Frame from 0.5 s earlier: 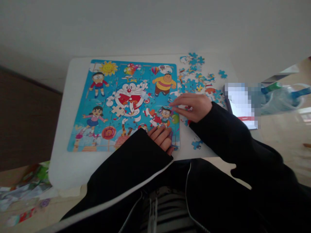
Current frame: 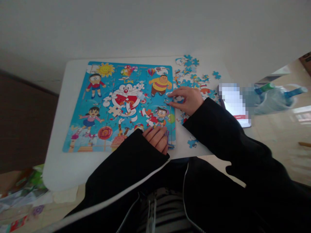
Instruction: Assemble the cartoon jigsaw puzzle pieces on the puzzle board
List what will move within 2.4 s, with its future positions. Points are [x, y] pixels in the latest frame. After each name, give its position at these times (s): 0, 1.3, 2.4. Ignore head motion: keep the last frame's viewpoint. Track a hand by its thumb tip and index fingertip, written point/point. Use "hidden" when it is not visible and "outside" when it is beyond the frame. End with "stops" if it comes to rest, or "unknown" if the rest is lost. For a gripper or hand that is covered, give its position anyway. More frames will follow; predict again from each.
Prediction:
small blue jigsaw piece: [168, 100] [165, 107] [166, 108]
left hand: [167, 144]/[167, 138] [171, 137]/[165, 120] [168, 134]/[159, 117]
right hand: [168, 103]/[167, 98] [165, 109]/[167, 109] [165, 109]/[166, 110]

